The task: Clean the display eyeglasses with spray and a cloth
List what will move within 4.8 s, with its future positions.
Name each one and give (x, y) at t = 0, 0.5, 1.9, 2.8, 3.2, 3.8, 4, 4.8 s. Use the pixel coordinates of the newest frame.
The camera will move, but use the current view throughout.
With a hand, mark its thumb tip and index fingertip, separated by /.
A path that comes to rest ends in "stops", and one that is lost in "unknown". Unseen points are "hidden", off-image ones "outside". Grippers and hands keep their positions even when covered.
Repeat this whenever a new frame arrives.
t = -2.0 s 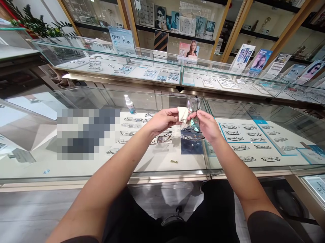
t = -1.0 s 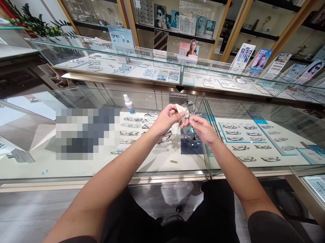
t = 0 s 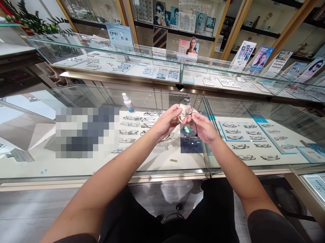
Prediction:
cream cleaning cloth: (184, 113) (180, 115) (183, 117) (182, 114) (183, 116) (183, 112) (184, 117) (187, 122)
thin half-rim eyeglasses: (188, 119) (190, 116) (185, 119) (185, 118) (185, 118) (198, 108) (202, 106) (196, 111)
left hand: (183, 107)/(186, 111) (184, 108)/(180, 111) (183, 103)/(181, 115) (182, 103)/(183, 111) (185, 106)/(182, 112) (180, 102)/(184, 108) (186, 108)/(190, 113) (192, 116)/(193, 119)
right hand: (191, 116)/(189, 122) (193, 115)/(190, 122) (183, 122)/(180, 130) (186, 118)/(182, 124) (182, 122)/(179, 127) (201, 107)/(198, 112) (203, 106)/(198, 110) (197, 109)/(193, 113)

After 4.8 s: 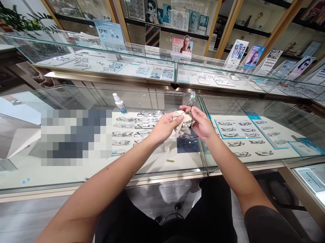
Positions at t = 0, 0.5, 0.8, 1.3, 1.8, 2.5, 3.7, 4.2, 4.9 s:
cream cleaning cloth: (182, 122) (178, 126) (182, 126) (182, 126) (179, 128) (180, 128) (158, 142) (160, 139) (151, 141)
thin half-rim eyeglasses: (190, 110) (185, 111) (188, 111) (187, 110) (186, 110) (187, 112) (171, 129) (171, 128) (165, 138)
left hand: (186, 116)/(188, 119) (185, 116)/(186, 112) (189, 122)/(189, 117) (185, 114)/(187, 114) (185, 112)/(187, 114) (183, 110)/(187, 114) (167, 135)/(164, 137) (174, 137)/(160, 132) (167, 128)/(158, 131)
right hand: (191, 109)/(187, 113) (184, 114)/(179, 115) (187, 111)/(183, 115) (185, 112)/(184, 113) (185, 114)/(186, 114) (185, 112)/(185, 114) (180, 129)/(176, 134) (180, 128)/(177, 132) (173, 137)/(170, 142)

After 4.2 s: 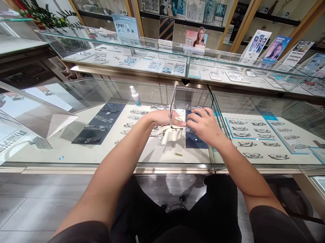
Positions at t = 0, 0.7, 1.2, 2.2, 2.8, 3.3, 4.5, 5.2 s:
cream cleaning cloth: (173, 131) (165, 132) (166, 134) (185, 112) (172, 112) (128, 115) (124, 108) (124, 108)
thin half-rim eyeglasses: (184, 122) (177, 131) (174, 137) (193, 119) (197, 120) (206, 108) (207, 105) (205, 100)
left hand: (186, 130)/(172, 124) (180, 121)/(171, 123) (180, 133)/(175, 134) (195, 113)/(190, 110) (186, 105)/(174, 111) (138, 106)/(127, 106) (194, 117)/(199, 112) (196, 113)/(202, 114)
right hand: (192, 122)/(188, 126) (185, 130)/(181, 136) (181, 135)/(180, 140) (195, 115)/(195, 117) (199, 113)/(202, 117) (210, 104)/(210, 107) (210, 103)/(209, 106) (212, 100)/(207, 104)

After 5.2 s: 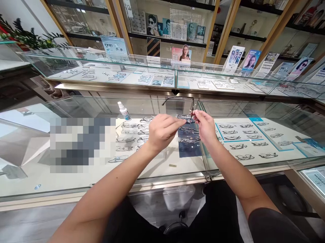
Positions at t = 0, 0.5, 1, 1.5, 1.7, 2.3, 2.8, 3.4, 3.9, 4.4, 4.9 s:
thin half-rim eyeglasses: (190, 111) (178, 103) (167, 96) (164, 56) (169, 60) (167, 59) (162, 59) (162, 58) (161, 63) (161, 65) (158, 64)
left hand: (182, 124)/(187, 124) (159, 106)/(157, 104) (142, 92)/(138, 91) (133, 55)/(131, 51) (151, 71)/(142, 54) (161, 73)/(139, 50) (158, 73)/(134, 47) (160, 72)/(133, 46) (159, 73)/(131, 48) (159, 76)/(131, 48) (157, 77)/(128, 49)
right hand: (196, 110)/(193, 114) (199, 110)/(197, 105) (192, 98)/(190, 95) (196, 63)/(191, 57) (199, 63)/(194, 61) (197, 67)/(191, 61) (176, 76)/(187, 61) (175, 75)/(186, 52) (174, 77)/(183, 57) (190, 59)/(184, 62) (188, 60)/(184, 60)

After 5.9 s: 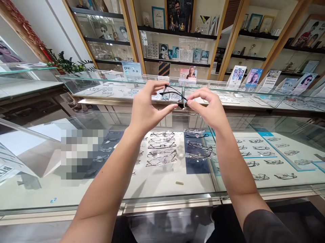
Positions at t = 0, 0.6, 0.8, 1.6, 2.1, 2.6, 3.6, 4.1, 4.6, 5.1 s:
thin half-rim eyeglasses: (178, 99) (187, 105) (187, 105) (180, 99) (196, 129) (215, 134) (212, 141) (210, 143) stops
black full-rim eyeglasses: (196, 134) (196, 134) (196, 134) (196, 134) (196, 134) (196, 134) (196, 134) (200, 133) (199, 133) (200, 124)
left hand: (178, 107)/(171, 85) (181, 112)/(173, 88) (183, 111)/(174, 87) (178, 101)/(177, 104) (186, 126)/(185, 128) (198, 128)/(197, 129) (201, 138)/(199, 139) (197, 132)/(197, 133) (195, 131)/(195, 132) (197, 124)/(196, 126)
right hand: (189, 101)/(189, 102) (182, 105)/(185, 111) (182, 105)/(185, 110) (178, 106)/(177, 108) (207, 128)/(207, 127) (202, 146)/(201, 147) (215, 138)/(213, 134) (216, 139)/(215, 136) (220, 142)/(216, 138) (220, 142)/(218, 138)

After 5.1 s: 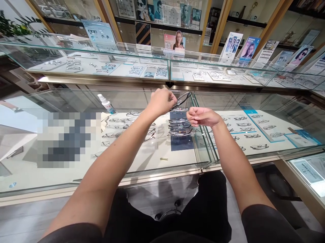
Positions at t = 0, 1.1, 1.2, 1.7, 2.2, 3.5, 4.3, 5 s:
black full-rim eyeglasses: (180, 101) (156, 105) (157, 106) (162, 111) (162, 107) (156, 103) (153, 102) (165, 102)
left hand: (175, 101)/(175, 103) (154, 106)/(156, 109) (156, 108)/(157, 110) (161, 112)/(161, 113) (159, 110)/(158, 112) (156, 108)/(155, 110) (152, 106)/(151, 108) (155, 109)/(154, 111)
right hand: (195, 119)/(195, 115) (162, 111)/(165, 110) (160, 113)/(164, 112) (160, 115)/(167, 112) (163, 111)/(169, 109) (163, 114)/(164, 112) (158, 122)/(150, 109) (177, 106)/(177, 89)

